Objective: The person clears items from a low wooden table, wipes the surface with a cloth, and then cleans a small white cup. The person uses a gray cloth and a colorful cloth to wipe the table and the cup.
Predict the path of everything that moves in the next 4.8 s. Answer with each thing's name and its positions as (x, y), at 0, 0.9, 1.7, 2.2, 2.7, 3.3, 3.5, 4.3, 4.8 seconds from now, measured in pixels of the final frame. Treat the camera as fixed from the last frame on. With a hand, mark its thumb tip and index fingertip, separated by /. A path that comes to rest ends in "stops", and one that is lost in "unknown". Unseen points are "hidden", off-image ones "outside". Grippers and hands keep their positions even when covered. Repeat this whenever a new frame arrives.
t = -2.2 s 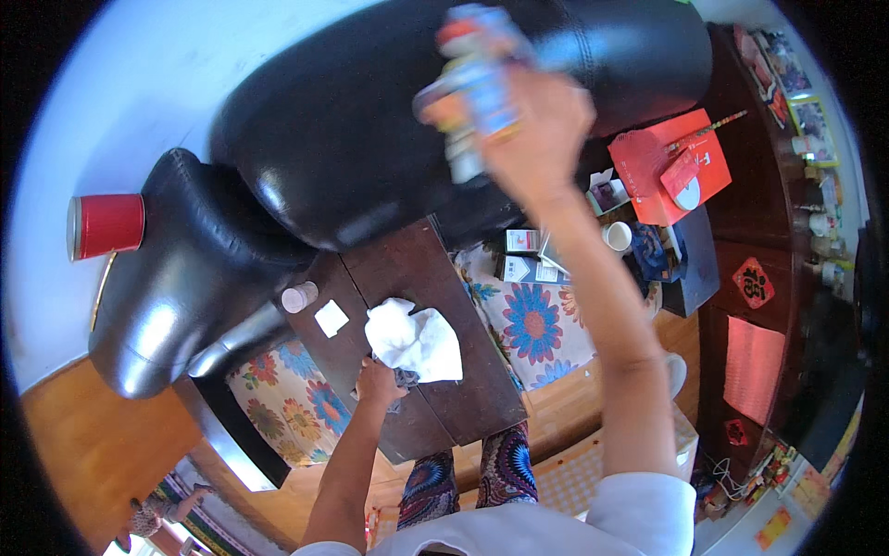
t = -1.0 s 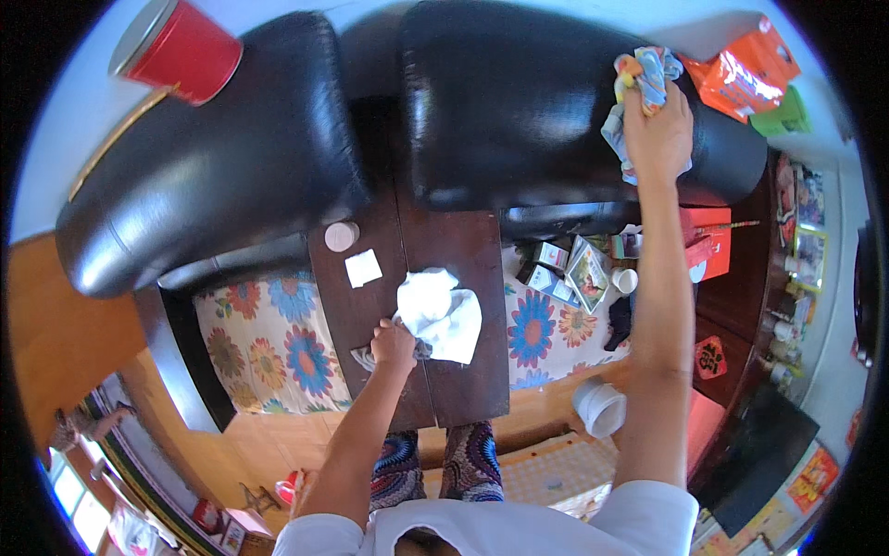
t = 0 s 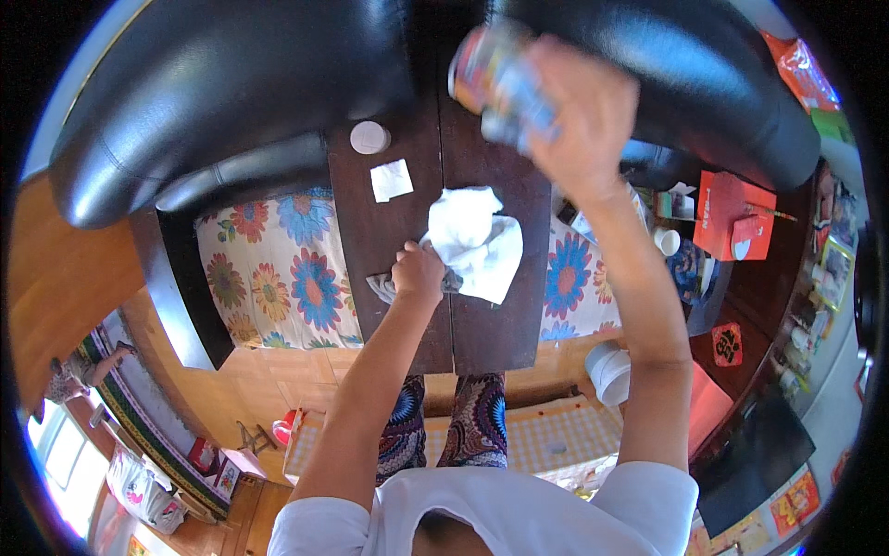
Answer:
colorful patterned cloth: (500, 83) (739, 148) (639, 144) (495, 148) (514, 179) (519, 288) (510, 368) (513, 359) (527, 253)
gray cloth: (428, 284) (425, 280) (413, 286) (416, 280) (427, 276) (409, 287) (376, 285) (461, 206) (494, 224)
white cloth: (474, 242) (474, 242) (474, 242) (474, 242) (474, 242) (446, 229) (392, 222) (492, 156) (509, 144)
left hand: (437, 296)/(417, 252) (423, 296)/(406, 252) (411, 298)/(395, 261) (415, 295)/(398, 259) (426, 290)/(408, 247) (411, 249)/(391, 256) (362, 243)/(347, 223) (488, 188)/(462, 173) (510, 224)/(494, 190)
right hand: (526, 98)/(523, 64) (759, 151)/(768, 148) (644, 141)/(653, 145) (477, 195)/(482, 162) (504, 209)/(509, 174) (515, 306)/(516, 281) (503, 386)/(502, 364) (503, 379)/(508, 358) (510, 273)/(538, 251)

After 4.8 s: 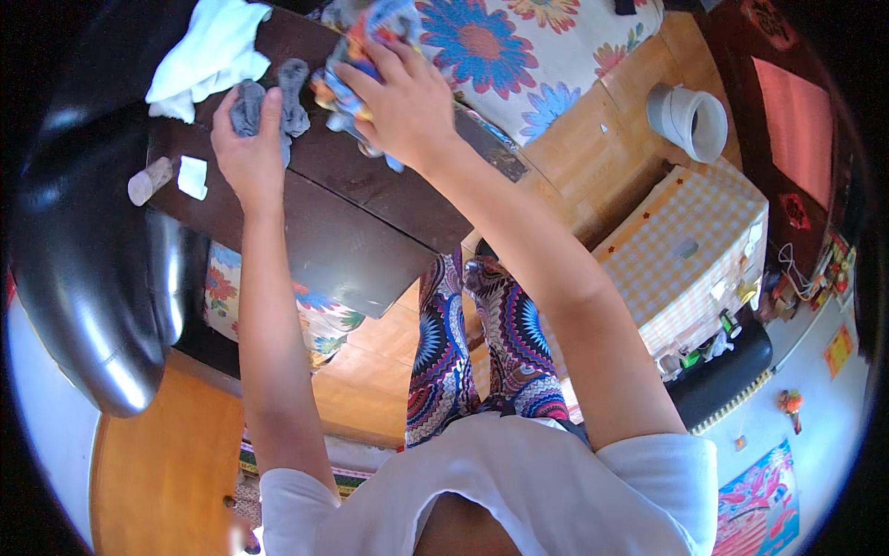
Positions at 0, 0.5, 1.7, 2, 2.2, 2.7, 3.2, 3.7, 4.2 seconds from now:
colorful patterned cloth: (361, 76) (446, 110) (457, 250) (429, 178) (446, 188) stops
gray cloth: (274, 108) (300, 121) (312, 109) (311, 104) (300, 118) (265, 151) (256, 144) (277, 119) (304, 94)
white plastic bucket: (688, 121) (688, 121) (688, 121) (688, 121) (688, 121) (681, 123) (676, 134) (636, 182) (586, 232)
left hand: (276, 93)/(240, 93) (336, 124)/(314, 103) (349, 111)/(323, 94) (346, 113)/(321, 94) (328, 126)/(305, 107) (277, 154)/(244, 139) (273, 158)/(239, 142) (295, 132)/(267, 112) (332, 111)/(298, 90)
right hand: (364, 114)/(340, 67) (453, 138)/(465, 84) (461, 268)/(468, 234) (408, 241)/(438, 180) (517, 167)/(530, 143) (680, 151)/(661, 146) (675, 159)/(667, 153) (629, 217)/(622, 214) (572, 262)/(565, 257)

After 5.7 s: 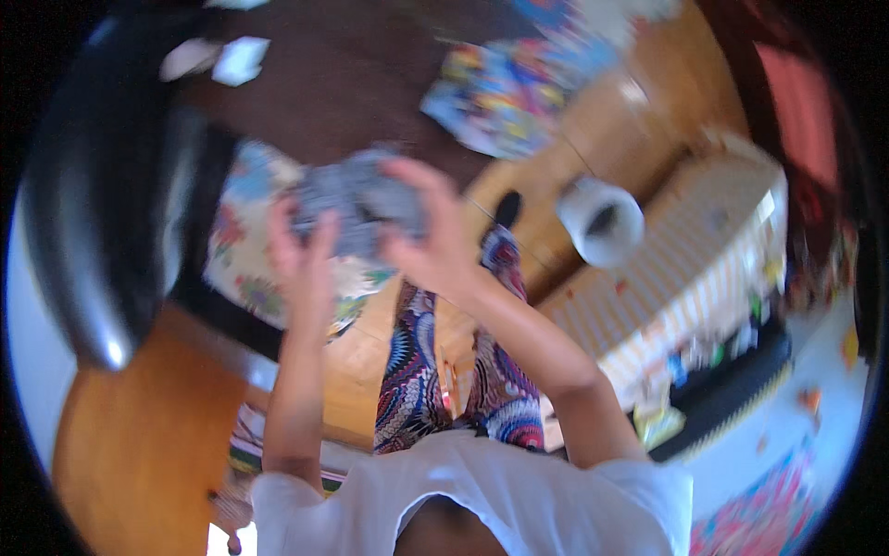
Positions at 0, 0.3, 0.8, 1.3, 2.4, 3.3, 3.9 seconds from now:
gray cloth: (358, 206) (392, 176) (373, 149) (311, 33) (339, 64) stops
white plastic bucket: (600, 222) (600, 222) (600, 222) (600, 222) (600, 222) (593, 201) (527, 264)
small white paper: (240, 61) (240, 61) (259, 41) (214, 113) hidden hidden hidden
left hand: (326, 212)/(299, 190) (325, 206)/(315, 185) (269, 54)/(244, 48) (213, 113)/(210, 109) (429, 127)/(399, 92) (419, 132)/(407, 87) (399, 93)/(366, 56)
right hand: (387, 233)/(393, 167) (390, 213)/(391, 162) (391, 195)/(354, 172) (285, 68)/(266, 36) (638, 337)/(648, 350) (559, 212)/(551, 203) (495, 289)/(493, 282)

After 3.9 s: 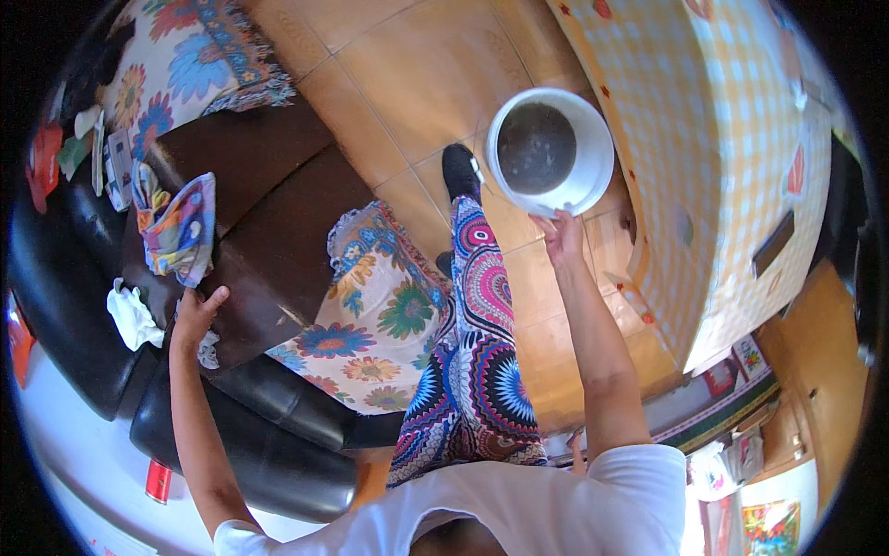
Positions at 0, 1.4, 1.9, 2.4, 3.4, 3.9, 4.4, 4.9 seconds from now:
colorful patterned cloth: (174, 227) (174, 227) (174, 227) (174, 227) (157, 258) (155, 278) (152, 356) (152, 356)
gray cloth: (207, 347) (207, 347) (207, 347) (214, 329) (234, 303) (206, 319) (220, 346) (186, 348)
white plastic bucket: (549, 152) (570, 304) (576, 317) stops
small cup-like container with white lid: (185, 371) (185, 371) (185, 371) (185, 371) (185, 371) (185, 371) (194, 370) (252, 423)
left hand: (225, 287)/(207, 288) (198, 288)/(189, 302) (237, 299)/(215, 313) (214, 299)/(197, 309) (267, 311)/(229, 304) (208, 314)/(191, 315) (195, 348)/(202, 368) (264, 403)/(261, 412)
right hand: (556, 210)/(555, 199) (572, 349)/(567, 349) (579, 277)/(585, 272) (222, 286)/(172, 269) (177, 247)/(141, 229) (184, 256)/(145, 238) (242, 345)/(213, 355) (202, 350)/(182, 345)

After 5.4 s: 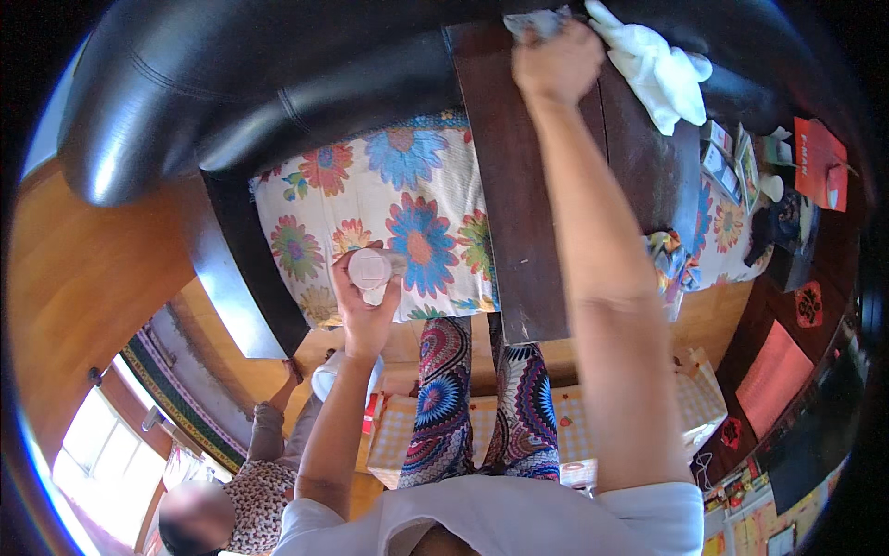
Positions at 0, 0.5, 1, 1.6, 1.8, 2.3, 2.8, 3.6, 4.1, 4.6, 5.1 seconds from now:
gray cloth: (538, 25) (552, 30) (526, 100) (558, 50) (485, 66) (523, 229) (580, 122) (561, 245) (592, 251) (592, 258) (610, 252)
small cup-like container with white lid: (372, 268) (391, 276) (413, 273) (413, 278) (424, 283) (425, 274) (434, 279) (522, 251) (566, 238) (554, 238) (579, 243)
left hand: (397, 278)/(363, 250) (415, 286)/(381, 255) (433, 286)/(403, 253) (435, 292)/(407, 261) (443, 298)/(415, 266) (447, 284)/(414, 246) (453, 287)/(427, 251) (544, 253)/(558, 219) (560, 250)/(567, 213) (560, 246)/(559, 214) (575, 249)/(583, 218)
right hand: (523, 32)/(563, 25) (545, 42)/(567, 23) (548, 109)/(559, 90) (529, 35)/(545, 19) (454, 65)/(450, 40) (496, 250)/(484, 238) (512, 91)/(510, 65) (558, 260)/(569, 239) (587, 239)/(594, 223) (599, 239)/(604, 227) (641, 233)/(629, 220)

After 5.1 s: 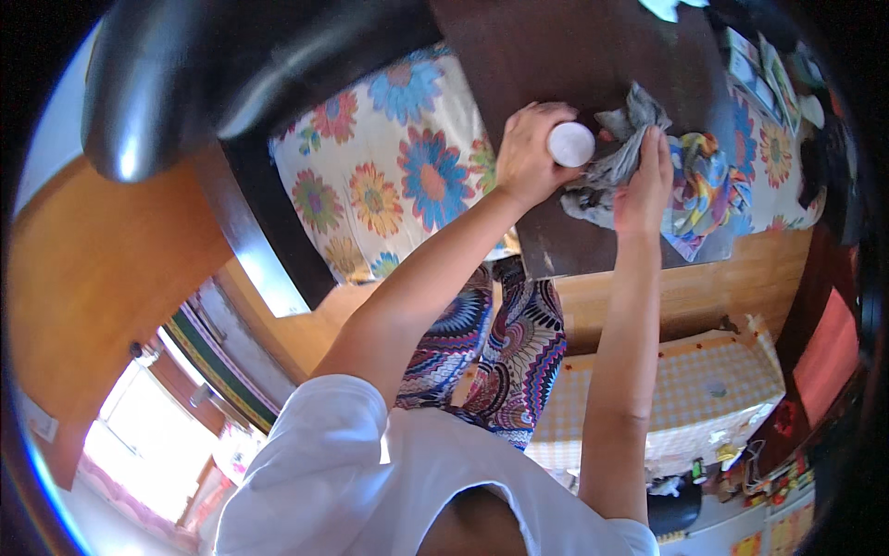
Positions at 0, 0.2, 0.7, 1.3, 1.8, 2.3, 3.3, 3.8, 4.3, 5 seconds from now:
gray cloth: (617, 156) (610, 169) (604, 159) (585, 198) (584, 191) (583, 179) (617, 192) (617, 187) (609, 191) (602, 200)
small cup-like container with white lid: (571, 145) (534, 136) (528, 117) (566, 158) (577, 156) (583, 147) (593, 164) (594, 165) (593, 160) (579, 168)
left hand: (578, 161)/(573, 116) (555, 146)/(550, 113) (549, 143)/(549, 100) (559, 172)/(590, 142) (566, 176)/(597, 147) (566, 173)/(596, 142) (574, 180)/(604, 150) (572, 179)/(608, 149) (574, 178)/(604, 148) (566, 180)/(595, 153)
right hand: (652, 129)/(636, 117) (665, 163)/(651, 142) (603, 153)/(607, 131) (572, 188)/(604, 175) (580, 177)/(608, 168) (585, 167)/(617, 157) (640, 165)/(653, 165) (632, 159)/(646, 158) (611, 175)/(630, 167) (603, 195)/(619, 187)

